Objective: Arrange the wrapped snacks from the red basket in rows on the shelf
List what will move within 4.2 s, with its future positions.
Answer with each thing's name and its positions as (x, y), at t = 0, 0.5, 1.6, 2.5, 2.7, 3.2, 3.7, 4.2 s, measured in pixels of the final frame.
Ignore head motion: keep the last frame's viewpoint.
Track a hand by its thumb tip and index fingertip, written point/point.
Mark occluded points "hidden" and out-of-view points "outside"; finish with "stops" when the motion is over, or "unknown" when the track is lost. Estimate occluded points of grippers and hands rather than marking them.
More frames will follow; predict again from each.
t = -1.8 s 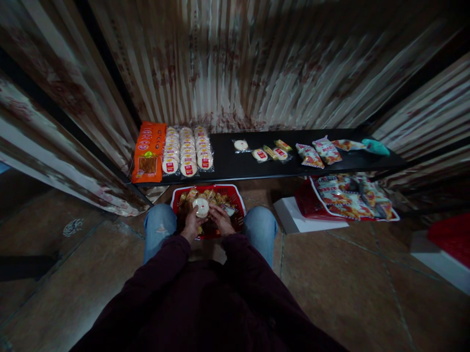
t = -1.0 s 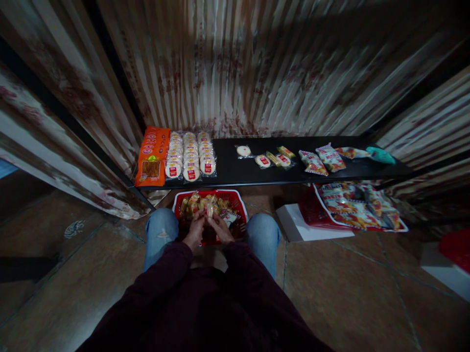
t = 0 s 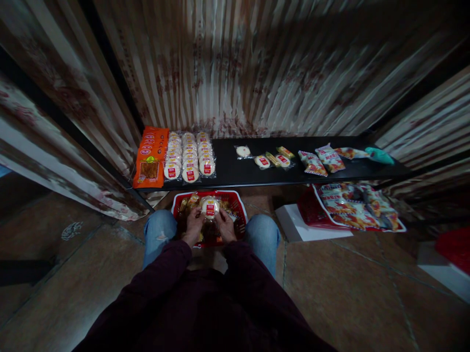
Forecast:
round white rice cracker pack with red label: (211, 208) (212, 200) (210, 174) stops
left hand: (207, 213)/(203, 208) (206, 203)/(205, 199) (205, 187)/(206, 178) (205, 188)/(210, 178) (206, 189)/(212, 179) stops
right hand: (216, 212)/(215, 207) (217, 203)/(218, 197) (216, 179)/(218, 175) (216, 177)/(215, 172) (216, 177)/(216, 173) (213, 175)/(217, 166) stops

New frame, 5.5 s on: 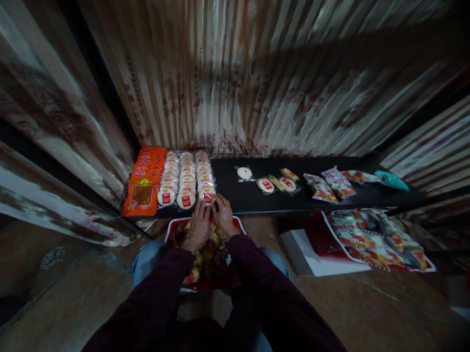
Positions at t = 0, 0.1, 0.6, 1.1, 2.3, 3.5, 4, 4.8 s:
round white rice cracker pack with red label: (245, 173) (245, 173) (245, 173) (245, 173) (245, 173) (243, 173) (234, 199) (230, 207)
left hand: (206, 221)/(211, 207) (206, 222)/(211, 208) (206, 223)/(210, 207) (206, 220)/(210, 205) (208, 222)/(211, 208) (233, 218)/(236, 206) (228, 232)/(234, 221) unknown
right hand: (215, 205)/(212, 195) (215, 206)/(212, 196) (213, 201)/(214, 190) (208, 194)/(211, 184) (216, 199)/(217, 191) (238, 186)/(238, 178) (234, 213)/(232, 202) (230, 216)/(230, 210)

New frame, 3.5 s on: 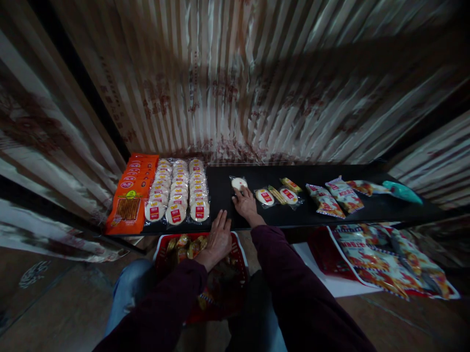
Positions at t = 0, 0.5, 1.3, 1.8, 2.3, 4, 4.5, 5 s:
round white rice cracker pack with red label: (239, 184) (229, 215) (224, 225) (210, 264) (204, 291) hidden hidden (222, 284)
red plastic basket with white rim: (201, 274) (201, 274) (201, 274) (201, 274) (201, 274) hidden (218, 277) (220, 278)
left hand: (228, 236)/(232, 221) (222, 253)/(229, 239) unknown
right hand: (235, 197)/(234, 189) (229, 230)/(227, 217) (225, 233)/(225, 226) (218, 268)/(219, 255) (211, 288)/(211, 267) unknown

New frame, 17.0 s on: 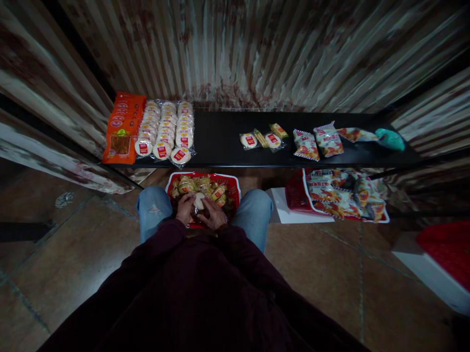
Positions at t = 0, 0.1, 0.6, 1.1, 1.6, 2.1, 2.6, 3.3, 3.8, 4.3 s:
round white rice cracker pack with red label: (198, 201) (200, 201) (213, 194) (210, 196) (211, 191) (202, 176) (207, 153) (211, 133) (210, 133) (204, 143)
left hand: (197, 195)/(195, 195) (199, 195)/(197, 195) (208, 197)/(207, 197) (206, 195)/(203, 194) (207, 192)/(205, 191) (197, 179)/(196, 178) (201, 161)/(201, 156) (209, 145)/(206, 135) (210, 147)/(209, 136) (202, 160)/(202, 148)
right hand: (199, 215)/(201, 199) (199, 214)/(202, 199) (216, 198)/(212, 195) (217, 197)/(215, 192) (213, 196)/(213, 191) (206, 177)/(205, 172) (211, 156)/(211, 152) (216, 138)/(216, 133) (216, 138)/(216, 136) (208, 147)/(208, 146)

